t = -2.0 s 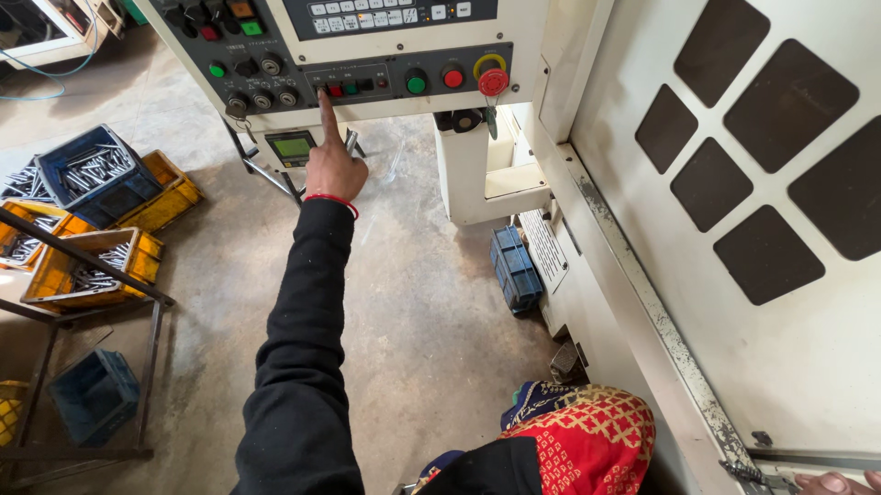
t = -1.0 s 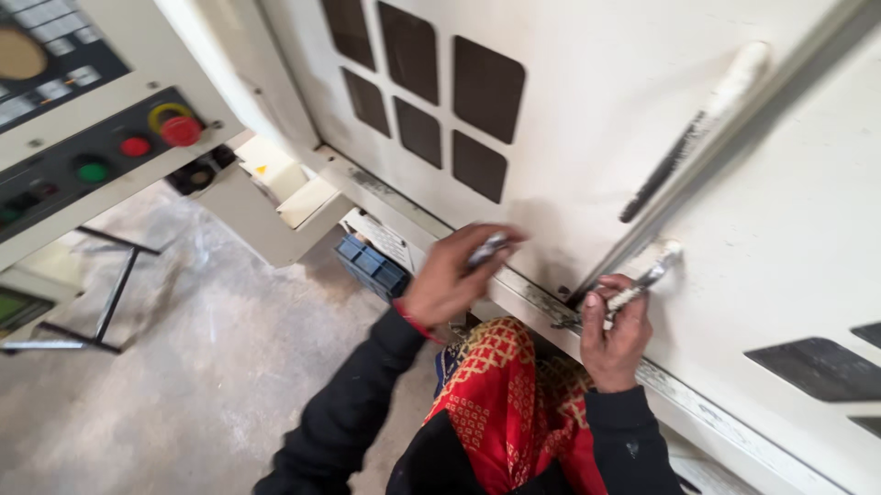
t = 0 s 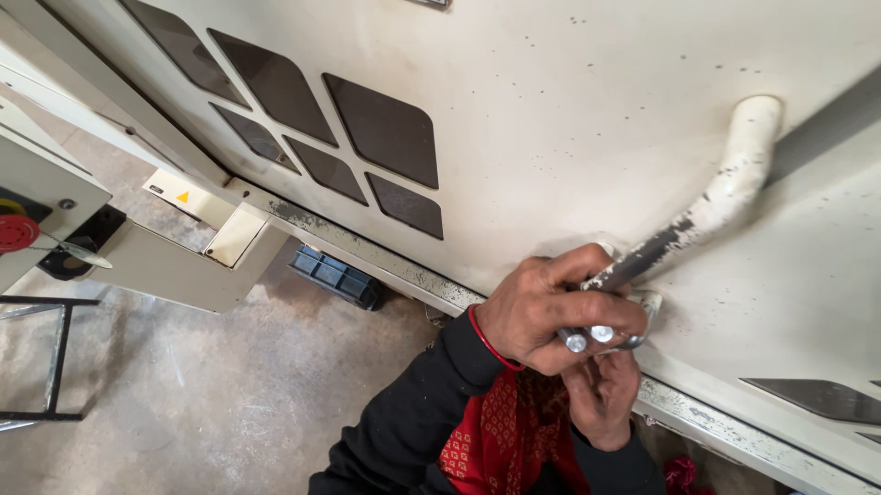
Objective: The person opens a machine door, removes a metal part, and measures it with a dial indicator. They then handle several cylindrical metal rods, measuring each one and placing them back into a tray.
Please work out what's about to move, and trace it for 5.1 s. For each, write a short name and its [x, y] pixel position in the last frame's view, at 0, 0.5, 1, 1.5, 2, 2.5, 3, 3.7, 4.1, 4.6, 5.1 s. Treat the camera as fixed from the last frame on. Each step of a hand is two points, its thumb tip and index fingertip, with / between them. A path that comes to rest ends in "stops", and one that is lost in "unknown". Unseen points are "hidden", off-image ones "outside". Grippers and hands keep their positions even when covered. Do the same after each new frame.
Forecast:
steel rod: [571, 340] [576, 336] [581, 340] [557, 366] outside outside outside outside outside outside outside
steel rod: [600, 333] [605, 330] [608, 335] [551, 381] outside [750, 449] [739, 439] [749, 419] [748, 414] [759, 415] [765, 417]
left hand: [612, 332]/[636, 320] [607, 331]/[637, 322] [622, 340]/[642, 327] [572, 362]/[584, 365] outside [759, 462]/[775, 460] [759, 450]/[767, 440] [773, 433]/[775, 423] [778, 426]/[777, 415] [798, 426]/[800, 417] [799, 425]/[801, 421]
right hand: [570, 361]/[590, 316] [580, 373]/[586, 324] [579, 372]/[590, 324] [572, 431]/[564, 401] outside outside outside outside outside outside outside

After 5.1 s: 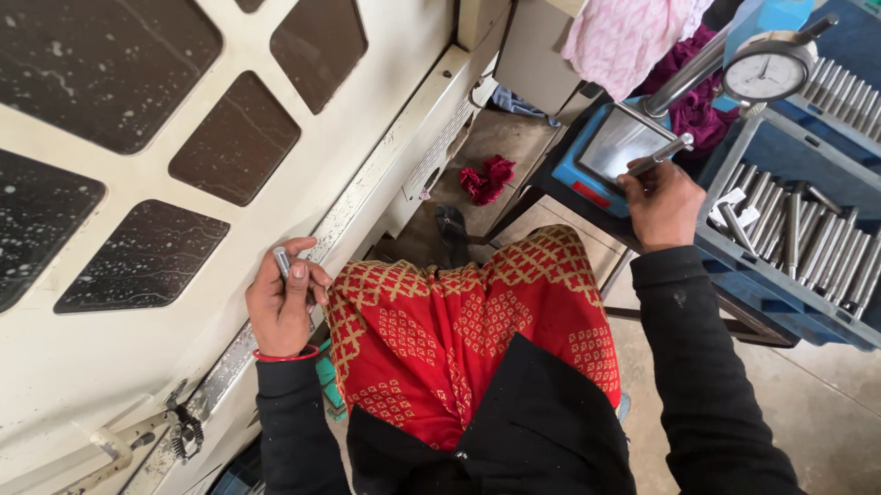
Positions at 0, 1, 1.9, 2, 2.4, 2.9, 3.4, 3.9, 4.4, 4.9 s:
steel rod: [655, 158] [655, 148] [663, 133] [665, 133] [665, 133] [662, 134] [662, 138] [674, 187] [664, 182] [658, 153]
right hand: [623, 177]/[633, 167] [622, 168]/[635, 165] [633, 154]/[643, 151] [633, 154]/[645, 150] [634, 153]/[647, 150] [633, 153]/[644, 151] [632, 157]/[641, 152] [666, 210]/[653, 213] [666, 176]/[675, 174] [637, 160]/[656, 155]

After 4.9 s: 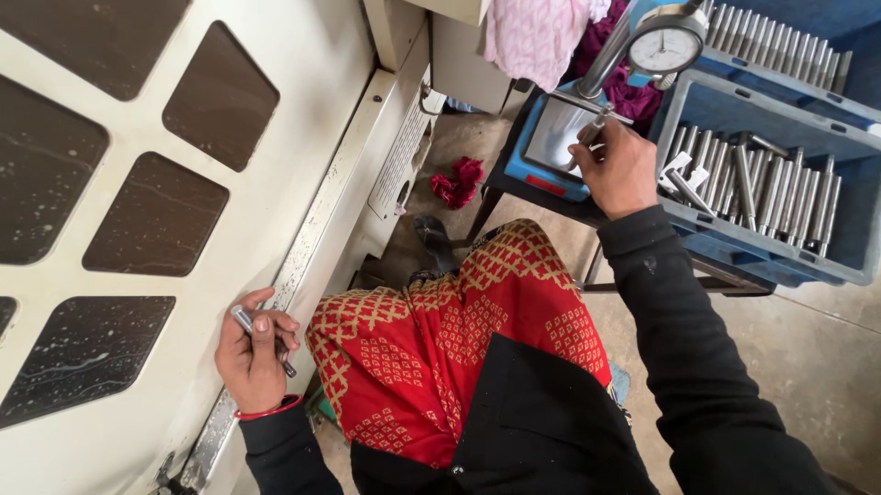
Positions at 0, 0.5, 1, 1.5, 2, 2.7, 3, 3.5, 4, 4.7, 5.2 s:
steel rod: [589, 136] [599, 142] [597, 144] [604, 126] [600, 135] [609, 118] [611, 111] [613, 108] [612, 107] [479, 270] [424, 332]
steel rod: [263, 341] [266, 340] [266, 340] [264, 343] [259, 342] [262, 341] [260, 344] [261, 344] [263, 345] [370, 341] [420, 344]
left hand: [262, 314]/[266, 295] [264, 310]/[270, 291] [265, 313]/[270, 293] [263, 317]/[270, 296] [261, 318]/[267, 295] [263, 321]/[271, 299] [261, 323]/[269, 301] [262, 322]/[270, 303] [265, 325]/[274, 304] [341, 313]/[357, 296] [391, 323]/[410, 306]
right hand: [571, 147]/[588, 139] [576, 159]/[586, 152] [576, 161]/[588, 153] [576, 147]/[593, 142] [573, 156]/[586, 147] [577, 144]/[592, 139] [579, 137]/[593, 133] [581, 132]/[595, 128] [581, 133]/[594, 128] [482, 289]/[475, 286] [454, 348]/[454, 330]

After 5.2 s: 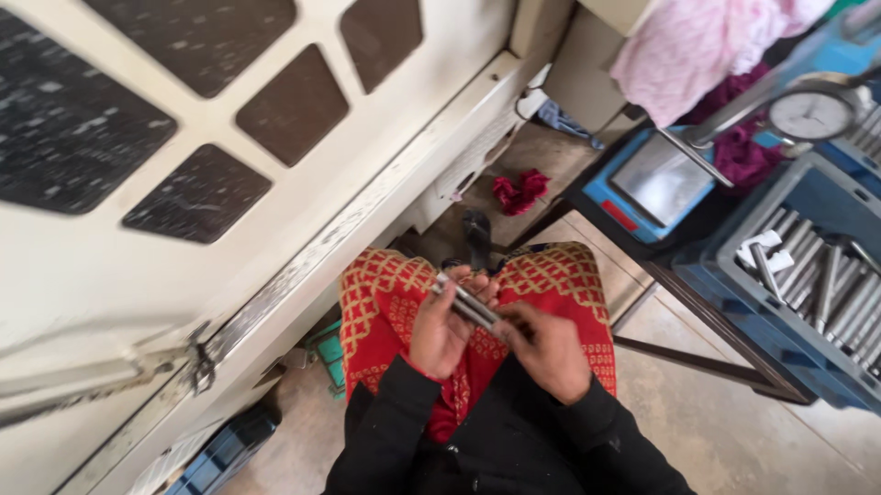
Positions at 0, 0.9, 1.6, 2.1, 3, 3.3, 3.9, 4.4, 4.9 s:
steel rod: [472, 302] [468, 359] [467, 360] [466, 363] [466, 367] [464, 362] [462, 346] [470, 338] [652, 377]
steel rod: [464, 311] [698, 192] [705, 191] [717, 178] [723, 170] [723, 169] [655, 202] [477, 324] [664, 374]
left hand: [445, 282]/[466, 274] [446, 303]/[469, 302] [443, 303]/[466, 304] [443, 307]/[465, 307] [445, 310]/[467, 310] [444, 307]/[467, 308] [450, 302]/[473, 295] [431, 295]/[453, 295] [600, 320]/[624, 341]
right hand: [496, 326]/[500, 311] [692, 188]/[702, 186] [673, 199]/[681, 194] [681, 190]/[694, 186] [686, 183]/[701, 180] [684, 181]/[701, 178] [637, 217]/[632, 214] [500, 329]/[486, 318] [656, 359]/[626, 367]

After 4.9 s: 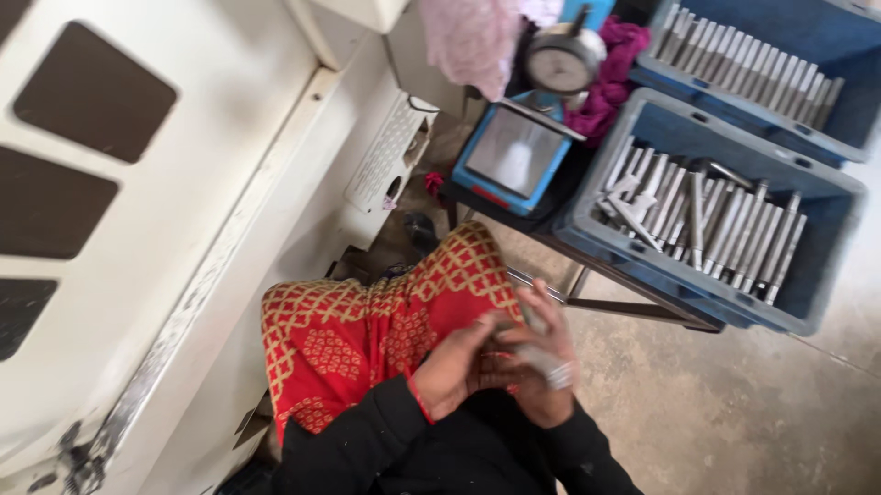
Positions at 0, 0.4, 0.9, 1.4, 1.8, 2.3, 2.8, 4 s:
steel rod: [537, 363] [626, 322] [585, 343] [468, 324] [423, 362] [437, 397] [430, 397] [396, 401]
steel rod: [546, 357] [634, 328] [593, 349] [516, 320] [464, 347] [484, 399] [440, 388] [424, 386]
small flat metal snap gauge: [626, 201] [649, 207] [644, 200] [451, 330] [408, 373] [417, 412] [403, 388] [392, 401]
left hand: [490, 320]/[519, 332] [646, 216]/[640, 203] [646, 206]/[647, 195] [442, 310]/[458, 306] [392, 345]/[419, 358] [395, 375]/[423, 384] [386, 357]/[408, 367] [374, 372]/[400, 384]
right hand: [535, 345]/[514, 361] [647, 312]/[624, 316] [594, 335]/[579, 330] [489, 343]/[481, 325] [445, 373]/[442, 365] [450, 414]/[460, 399] [421, 422]/[431, 390] [414, 410]/[409, 394]

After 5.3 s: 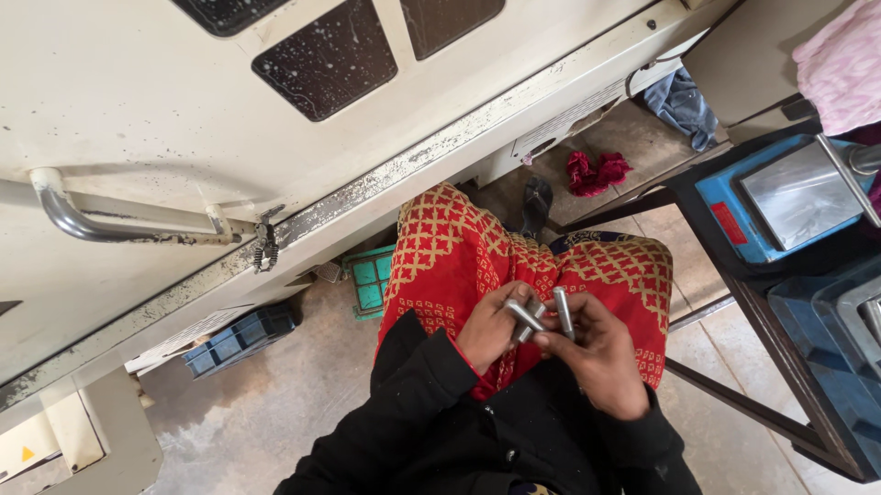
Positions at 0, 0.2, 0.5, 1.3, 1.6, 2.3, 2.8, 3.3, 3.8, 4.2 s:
steel rod: [530, 320] [524, 323] [531, 339] [580, 351] [553, 319] [564, 343] [574, 348] [579, 328] [572, 331] [570, 372]
steel rod: [564, 316] [558, 322] [559, 336] [568, 348] [562, 354] [536, 334] [559, 359] [538, 322] [539, 338] [555, 377]
small flat metal snap gauge: [529, 320] [527, 324] [535, 334] [510, 313] [524, 312] [538, 332] [526, 310] [527, 316] [543, 340] [508, 320]
left hand: [524, 287]/[536, 312] [528, 288]/[534, 313] [538, 303]/[532, 320] [516, 278]/[524, 302] [524, 282]/[537, 299] [543, 299]/[543, 322] [522, 279]/[534, 302] [527, 289]/[539, 311] [544, 307]/[546, 328] [519, 282]/[525, 305]
right hand: [540, 338]/[549, 311] [533, 341]/[540, 319] [520, 351]/[540, 327] [563, 324]/[555, 308] [552, 339]/[555, 293] [534, 356]/[542, 339] [562, 342]/[547, 322] [556, 351]/[555, 330] [542, 353]/[549, 334] [537, 336]/[571, 333]

